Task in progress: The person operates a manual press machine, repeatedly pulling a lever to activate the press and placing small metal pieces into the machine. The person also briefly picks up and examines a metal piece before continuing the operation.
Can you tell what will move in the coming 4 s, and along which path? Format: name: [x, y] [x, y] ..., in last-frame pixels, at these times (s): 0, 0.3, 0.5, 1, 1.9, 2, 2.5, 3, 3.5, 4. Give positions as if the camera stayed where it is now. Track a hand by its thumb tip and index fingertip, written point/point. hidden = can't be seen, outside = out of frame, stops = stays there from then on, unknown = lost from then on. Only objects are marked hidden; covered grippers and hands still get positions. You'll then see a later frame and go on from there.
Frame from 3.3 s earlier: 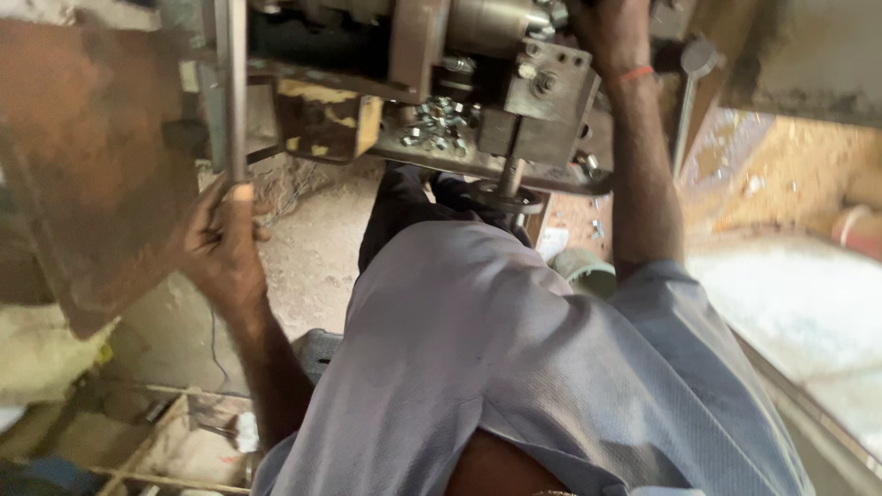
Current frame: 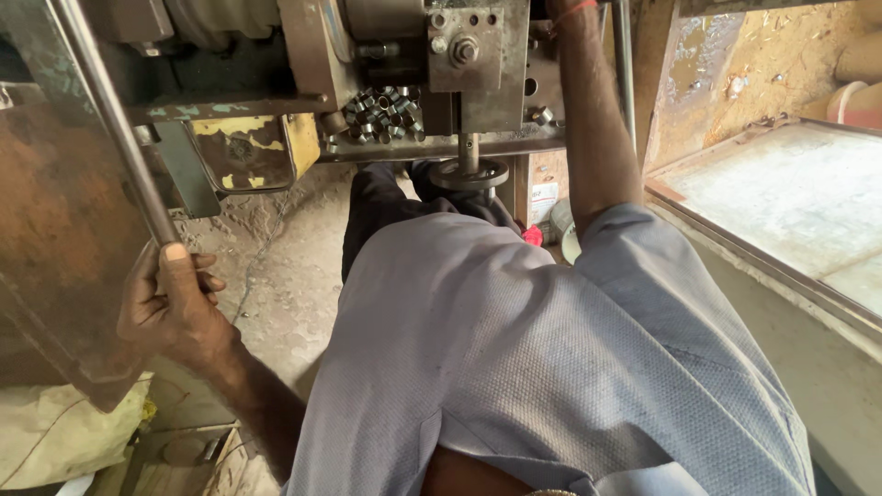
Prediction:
long steel lever: [113, 121] [110, 126] [105, 135] [100, 143] [130, 152] [129, 149] [122, 141] [121, 143] [134, 150] [124, 153]
left hand: [174, 248]/[167, 237] [168, 248]/[162, 237] [161, 244]/[159, 236] [154, 241]/[151, 232] [176, 245]/[171, 233] [172, 243]/[169, 232] [174, 247]/[167, 234] [171, 245]/[166, 236] [171, 239]/[160, 227] [150, 245]/[162, 221]

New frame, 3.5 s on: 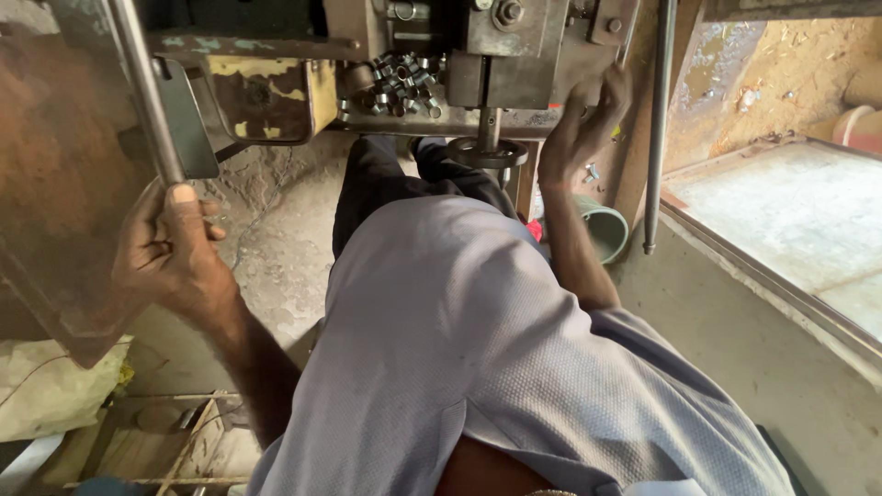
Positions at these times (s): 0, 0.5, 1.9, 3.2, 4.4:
long steel lever: [146, 91] [135, 93] [129, 78] outside outside
round metal handwheel: [488, 152] [488, 152] [488, 152] [462, 153] [448, 148]
left hand: [179, 190]/[167, 177] [157, 194]/[171, 170] [185, 198]/[171, 164] [1, 245]/outside outside
right hand: [582, 90]/[605, 72] [405, 75]/[412, 68] [398, 90]/[389, 59] [466, 151]/[475, 144] [423, 180]/[417, 178]

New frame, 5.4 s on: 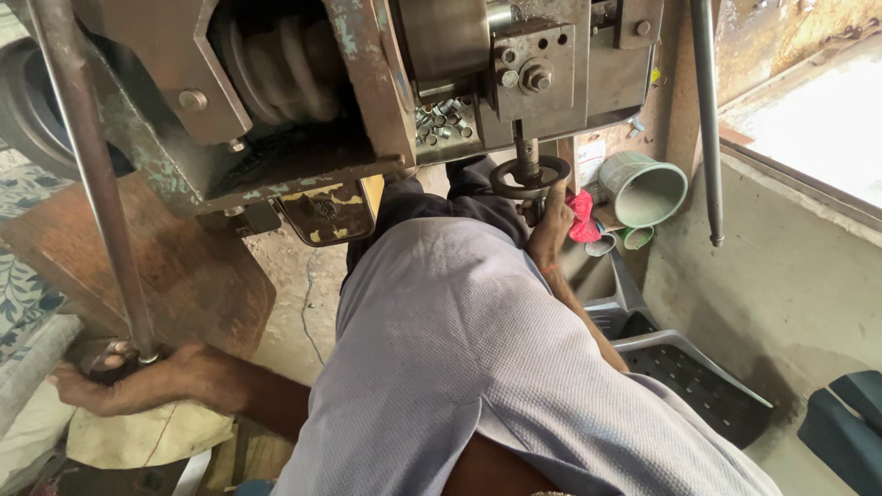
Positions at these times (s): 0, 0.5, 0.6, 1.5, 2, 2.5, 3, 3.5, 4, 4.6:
long steel lever: [96, 176] [95, 181] [95, 182] [99, 194] [96, 186] [93, 187] [96, 187] [98, 193] stops
left hand: [63, 380]/[91, 372] [62, 384]/[76, 367] [61, 385]/[73, 366] [83, 389]/[78, 368] [50, 386]/[65, 368] [55, 385]/[64, 370] [59, 387]/[72, 366] stops
right hand: [564, 183]/[529, 199] [588, 182]/[547, 194] [591, 181]/[549, 194] [517, 182]/[509, 181] [518, 202]/[515, 194] [550, 181]/[531, 206] [563, 180]/[539, 206] [535, 205]/[527, 207] [488, 198]/[489, 195] [548, 180]/[527, 197]

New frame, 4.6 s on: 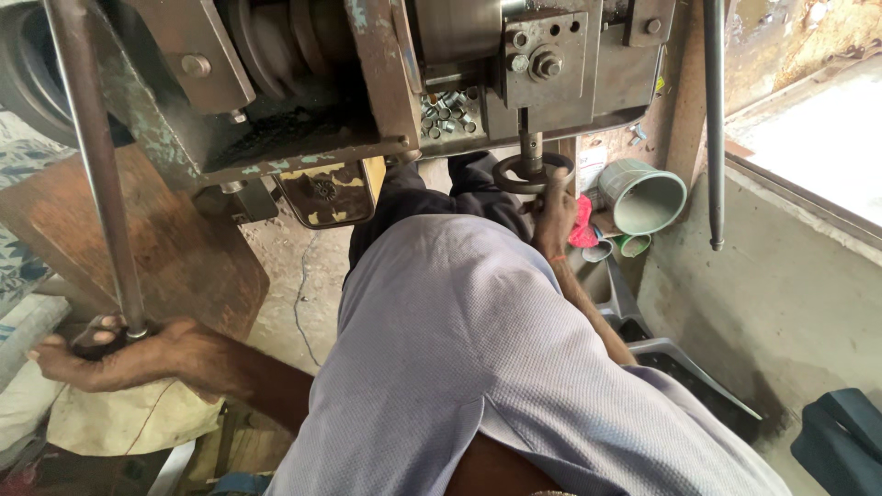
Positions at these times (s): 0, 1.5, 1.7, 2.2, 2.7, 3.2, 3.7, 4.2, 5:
left hand: [47, 360]/[63, 339] [42, 360]/[64, 341] [49, 362]/[66, 341] [48, 365]/[66, 340] [54, 367]/[67, 337] [71, 364]/[72, 340] [47, 361]/[67, 333] stops
right hand: [555, 175]/[532, 192] [502, 193]/[501, 184] [546, 187]/[545, 176] [581, 170]/[542, 184] [503, 185]/[507, 195] [505, 190]/[503, 185] [551, 193]/[540, 188] [575, 171]/[539, 186] [552, 184]/[546, 190]

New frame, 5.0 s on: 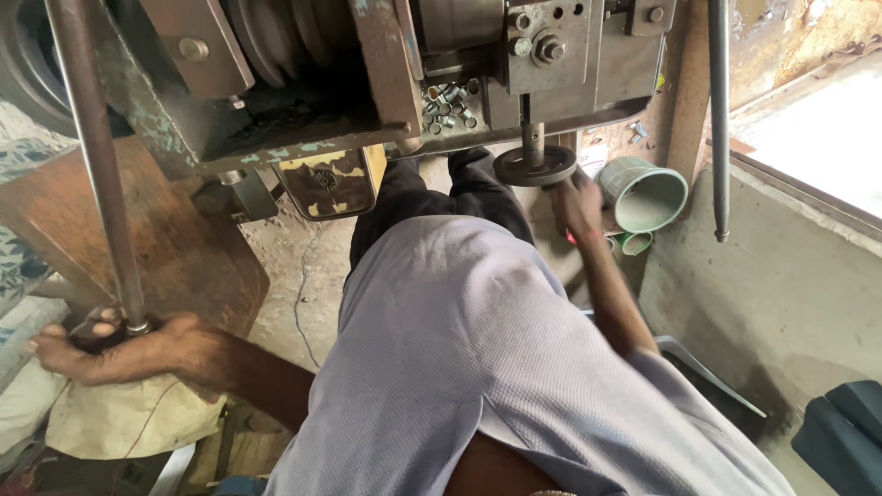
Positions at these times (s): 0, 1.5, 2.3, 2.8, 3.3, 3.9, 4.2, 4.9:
long steel lever: [101, 163] [94, 162] [102, 164] [100, 161] [97, 160] [102, 160] [94, 158] [89, 144]
right hand: [553, 177]/[547, 183] [587, 162]/[545, 185] [506, 188]/[510, 188] [528, 192]/[528, 185] [560, 164]/[532, 180] [536, 175]/[527, 189] [540, 173]/[535, 180] [515, 185]/[513, 183]

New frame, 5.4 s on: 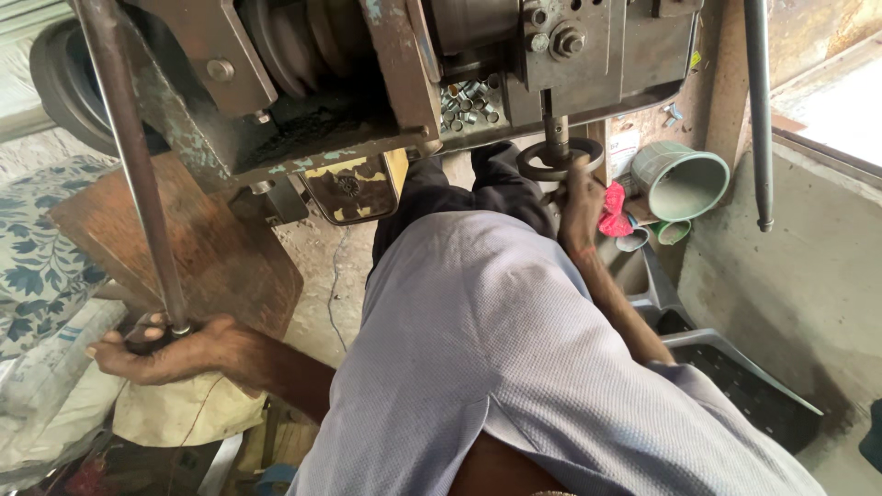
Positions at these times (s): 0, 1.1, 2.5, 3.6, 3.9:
long steel lever: [135, 163] [137, 166] [135, 170] [148, 175] [145, 174]
right hand: [577, 161]/[553, 182] [569, 186]/[565, 190] [611, 151]/[570, 175] [547, 162]/[545, 159] [569, 183]/[561, 175]

